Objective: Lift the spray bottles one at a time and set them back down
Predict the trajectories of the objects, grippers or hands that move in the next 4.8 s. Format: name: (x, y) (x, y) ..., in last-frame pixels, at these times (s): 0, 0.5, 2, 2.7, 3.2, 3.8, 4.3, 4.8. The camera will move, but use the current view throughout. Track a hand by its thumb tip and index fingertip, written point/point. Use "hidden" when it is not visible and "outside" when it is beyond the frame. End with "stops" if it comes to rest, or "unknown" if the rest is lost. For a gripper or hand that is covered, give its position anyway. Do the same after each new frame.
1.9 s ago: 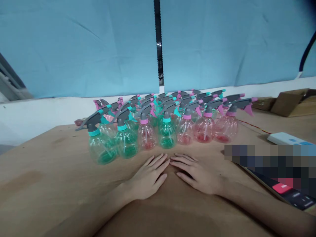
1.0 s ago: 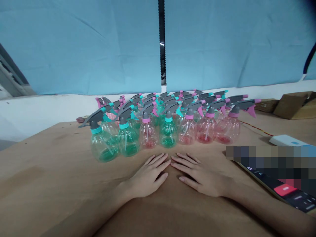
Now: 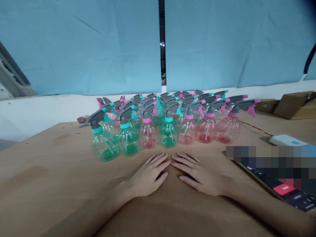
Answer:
pink spray bottle: (148, 130) (148, 132) hidden (163, 149) (167, 151) (162, 149) (162, 149) (152, 142)
left hand: (166, 174)/(171, 163) (149, 110)/(147, 99) unknown

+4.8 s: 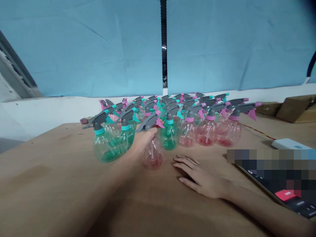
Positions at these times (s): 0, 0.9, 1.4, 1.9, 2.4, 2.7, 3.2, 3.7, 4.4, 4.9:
pink spray bottle: (153, 144) (150, 134) (150, 134) (151, 131) stops
left hand: (157, 131)/(155, 130) (150, 125)/(147, 123) (151, 128)/(142, 116) (153, 130)/(137, 112) (169, 174)/(169, 159) (169, 174)/(170, 159) (169, 173)/(170, 160) (169, 173)/(170, 160) (168, 172)/(171, 161) (168, 170)/(170, 168)

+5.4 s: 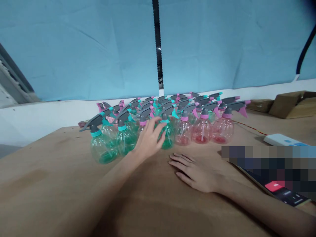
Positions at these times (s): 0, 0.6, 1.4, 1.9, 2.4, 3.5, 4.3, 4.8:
green spray bottle: (166, 132) (165, 138) (164, 155) stops
left hand: (163, 132)/(166, 126) (162, 121)/(166, 114) (168, 145)/(172, 139) (163, 141)/(171, 131) (162, 142)/(171, 128) (160, 140)/(166, 129) (163, 141)/(168, 125) (162, 142)/(164, 137)
right hand: (177, 175)/(169, 163) (181, 163)/(178, 154) (180, 169)/(172, 161) stops

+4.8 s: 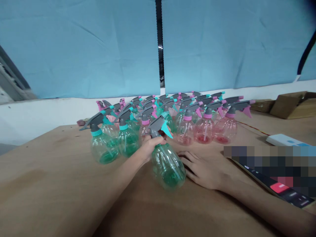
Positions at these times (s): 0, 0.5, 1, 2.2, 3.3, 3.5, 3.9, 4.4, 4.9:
green spray bottle: (165, 155) (165, 150) (166, 138) (168, 132) (168, 129) stops
left hand: (166, 141)/(168, 136) (174, 140)/(170, 136) (170, 144)/(158, 127) (171, 152)/(172, 138) (170, 174)/(173, 160) (170, 173)/(173, 159) unknown

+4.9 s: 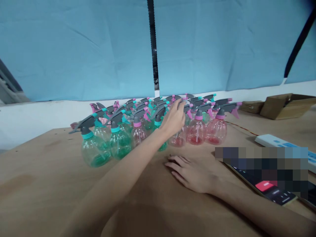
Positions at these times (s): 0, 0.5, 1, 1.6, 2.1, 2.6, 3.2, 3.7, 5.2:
pink spray bottle: (178, 131) (179, 135) (156, 149) (153, 152) (156, 154) (156, 154) (156, 157) (154, 153) (177, 141)
left hand: (183, 114)/(186, 103) (186, 115)/(189, 110) (160, 128)/(160, 120) (157, 141)/(158, 140) (155, 137)/(163, 126) (156, 138)/(162, 130) (157, 141)/(162, 135) (154, 138)/(161, 127) (180, 135)/(177, 130)
right hand: (174, 173)/(166, 166) (173, 181)/(162, 176) (173, 188)/(163, 189) (172, 180)/(163, 179) (177, 172)/(170, 169) (175, 174)/(168, 170) (176, 175)/(168, 171) (175, 174)/(168, 170) (190, 156)/(188, 153)

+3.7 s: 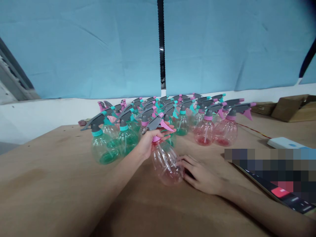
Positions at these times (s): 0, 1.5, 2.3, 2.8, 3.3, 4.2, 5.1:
pink spray bottle: (163, 152) (188, 140) (189, 130) (187, 129) stops
left hand: (164, 136)/(171, 126) (190, 135)/(187, 129) (191, 145)/(188, 127) (191, 169)/(186, 154) (172, 180)/(174, 163) (171, 180)/(173, 163) (167, 173)/(171, 166)
right hand: (184, 174)/(176, 170) (199, 156)/(196, 153) (194, 155)/(194, 139) (193, 158)/(190, 145) (182, 170)/(176, 158) (181, 176)/(173, 162) (181, 175)/(172, 162)

